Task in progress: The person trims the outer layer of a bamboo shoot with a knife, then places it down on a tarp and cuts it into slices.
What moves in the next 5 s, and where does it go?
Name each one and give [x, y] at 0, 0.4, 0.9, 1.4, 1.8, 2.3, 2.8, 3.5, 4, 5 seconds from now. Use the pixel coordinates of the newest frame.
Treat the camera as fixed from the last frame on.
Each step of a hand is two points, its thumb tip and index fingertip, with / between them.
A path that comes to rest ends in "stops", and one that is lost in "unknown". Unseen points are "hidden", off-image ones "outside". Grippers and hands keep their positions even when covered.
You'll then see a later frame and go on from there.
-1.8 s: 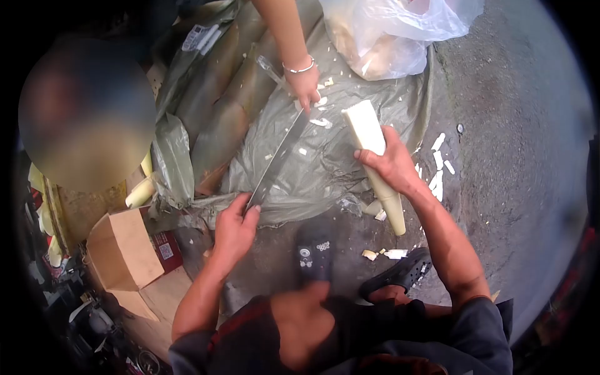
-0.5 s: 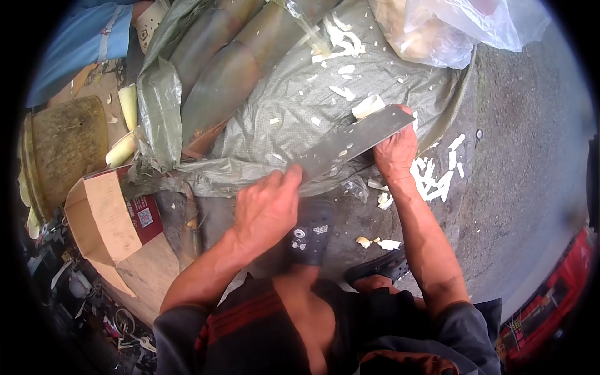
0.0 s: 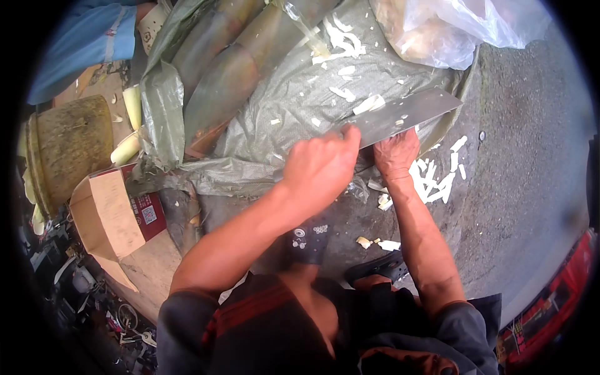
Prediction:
long steel knife: [392, 120] [353, 128] [373, 126] [377, 105] [356, 140] [373, 122] [387, 105] [341, 152] [361, 112] [331, 135]
peeled white bamboo shoot: [394, 145] [399, 152] [391, 154] [389, 157] [388, 155] [387, 159] [393, 163] [386, 161] stops
left hand: [338, 153]/[342, 134] [297, 169]/[302, 158] [318, 168]/[322, 156] [334, 136]/[335, 127] [301, 179]/[305, 169] [322, 165]/[325, 153] [349, 132]/[346, 123] [296, 199]/[297, 188] [322, 147]/[323, 136] [292, 186]/[291, 175]
right hand: [373, 116]/[389, 112] [369, 122]/[388, 117] [362, 123]/[386, 116] [360, 130]/[382, 122] [360, 127]/[382, 122] [364, 130]/[380, 122] [363, 129]/[380, 125] [362, 133]/[379, 124] [360, 134]/[379, 126] [366, 130]/[382, 124]

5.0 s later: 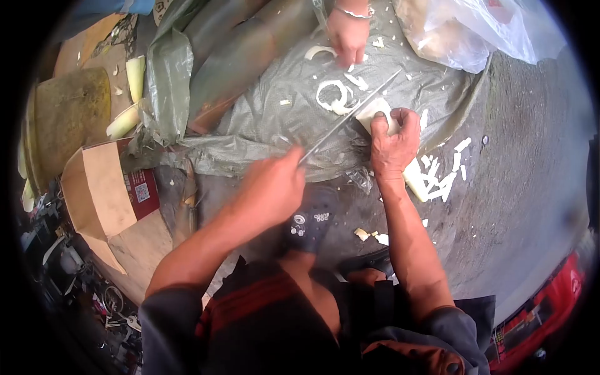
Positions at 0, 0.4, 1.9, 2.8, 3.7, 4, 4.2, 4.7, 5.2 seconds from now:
long steel knife: [345, 120] [342, 146] [380, 120] [392, 97] [378, 132] [383, 129] [392, 118] [390, 115] [398, 113]
left hand: [301, 169]/[300, 157] [297, 196]/[296, 184] [327, 162]/[327, 151] [351, 131]/[350, 124] [316, 169]/[320, 158] [323, 168]/[324, 158] [338, 155]/[340, 145] [345, 141]/[346, 132] [354, 142]/[352, 133]
right hand: [378, 119]/[395, 115] [374, 122]/[393, 106] [388, 116]/[410, 102] [391, 117]/[416, 101] [391, 126]/[415, 113] [392, 126]/[414, 112] stops

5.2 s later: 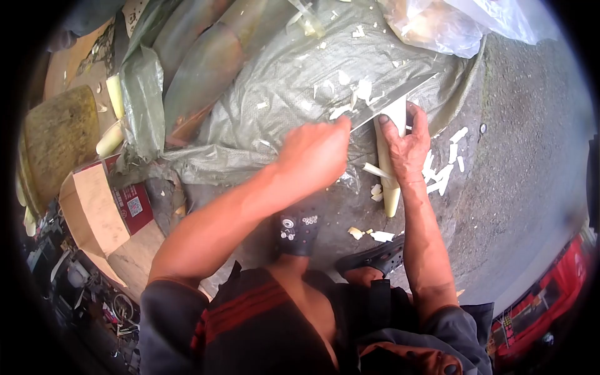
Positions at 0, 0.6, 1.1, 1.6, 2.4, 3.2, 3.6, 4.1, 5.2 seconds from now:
long steel knife: [382, 108] [358, 98] [338, 132] [364, 128] [370, 130] [370, 102] [348, 135] [371, 111] [364, 104]
peeled white bamboo shoot: [390, 156] [379, 176] [370, 164] [372, 167] [374, 167] [372, 185] [363, 183] [365, 181] [380, 188]
left hand: [335, 143]/[333, 133] [313, 144]/[305, 140] [298, 164]/[295, 156] [304, 169]/[306, 158] [306, 160]/[306, 152] [314, 138]/[310, 130] [291, 167]/[289, 158] [321, 136]/[319, 130] [316, 127]/[317, 119]
right hand: [382, 118]/[404, 104] [390, 124]/[380, 123] [358, 154]/[400, 130] [361, 158]/[394, 131] [365, 158]/[400, 132] [379, 161]/[374, 145] [360, 161]/[368, 142] [362, 161]/[366, 143] [393, 167]/[369, 150]

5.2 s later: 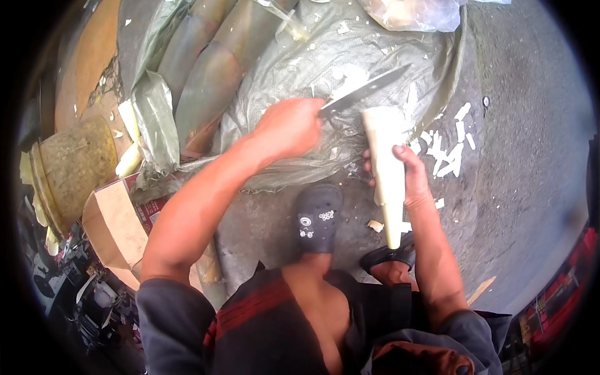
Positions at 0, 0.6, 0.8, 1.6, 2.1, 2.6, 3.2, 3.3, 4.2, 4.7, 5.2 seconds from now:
long steel knife: [358, 94] [343, 87] [331, 53] [371, 139] [366, 92] [384, 135] [379, 121] [386, 162] [394, 162] [371, 103] [365, 110]
peeled white bamboo shoot: [388, 172] [400, 152] [398, 152] [372, 173] [372, 173] [375, 171] [366, 170] [365, 168] [362, 172] [368, 177] [445, 131]
left hand: [316, 122]/[317, 115] [295, 117]/[298, 108] [284, 91]/[284, 85] [302, 175]/[313, 154] [313, 131]/[315, 118] [315, 159]/[320, 145] [313, 159]/[319, 145] [307, 188]/[317, 172] [314, 181]/[321, 173] [309, 121]/[312, 115] [321, 139]/[324, 134]
right hand: [396, 149]/[373, 138] [428, 124]/[401, 114] [424, 122]/[398, 115] [391, 132]/[357, 136] [389, 128]/[356, 135] [395, 132]/[363, 130] [391, 129]/[356, 134] [390, 127]/[356, 131] [385, 133]/[354, 138] [386, 127]/[351, 134] [475, 93]/[446, 92]

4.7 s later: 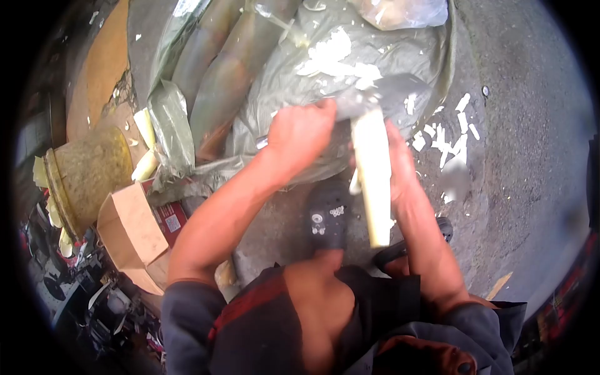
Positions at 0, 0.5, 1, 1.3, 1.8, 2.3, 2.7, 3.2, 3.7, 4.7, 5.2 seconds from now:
long steel knife: [370, 98] [366, 105] [325, 47] [299, 32] [235, 115] [299, 93] [289, 103] [300, 123] [310, 141] [328, 135] [325, 132]
peeled white bamboo shoot: [373, 169] [443, 118] [500, 113] [412, 90] [372, 91] [371, 81] [365, 74] [367, 81] [369, 86] [363, 87] [361, 90]
left hand: [314, 119]/[316, 113] [326, 135]/[329, 131] [294, 97]/[299, 91] [270, 93]/[274, 88] [209, 181]/[213, 179] [292, 149]/[292, 142] [299, 159]/[300, 155] [308, 175]/[302, 164] [321, 191]/[318, 184] [317, 203]/[308, 185] [313, 199]/[303, 181]
right hand: [387, 120]/[354, 129] [465, 77]/[439, 81] [478, 84]/[480, 70] [405, 109]/[386, 64] [378, 111]/[346, 79] [352, 101]/[333, 65] [412, 2]/[362, 16] [343, 93]/[335, 69] [346, 71]/[353, 66] [339, 103]/[327, 70] [332, 87]/[329, 70]

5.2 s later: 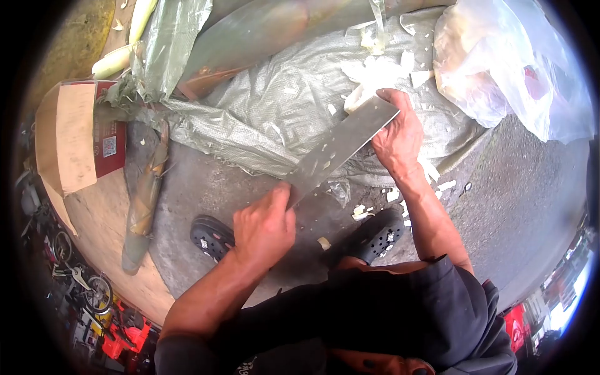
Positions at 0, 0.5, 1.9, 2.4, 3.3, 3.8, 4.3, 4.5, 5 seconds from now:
long steel knife: [337, 150] [340, 113] [355, 105] [343, 119] [313, 120] [321, 123] [326, 137] [337, 147] [347, 143]
left hand: [286, 209]/[287, 187] [305, 168]/[300, 155] [316, 156]/[313, 147] [301, 168]/[298, 162] [279, 170]/[275, 156] [283, 169]/[275, 157] [281, 191]/[276, 183] [278, 204]/[278, 192] [293, 199]/[290, 189]
right hand: [371, 112]/[381, 94] [357, 115]/[373, 103] [359, 109]/[375, 100] [359, 110]/[377, 101] [371, 110]/[382, 101] [364, 110]/[379, 96] [366, 116]/[380, 99] [365, 116]/[380, 98] [364, 110]/[380, 102]

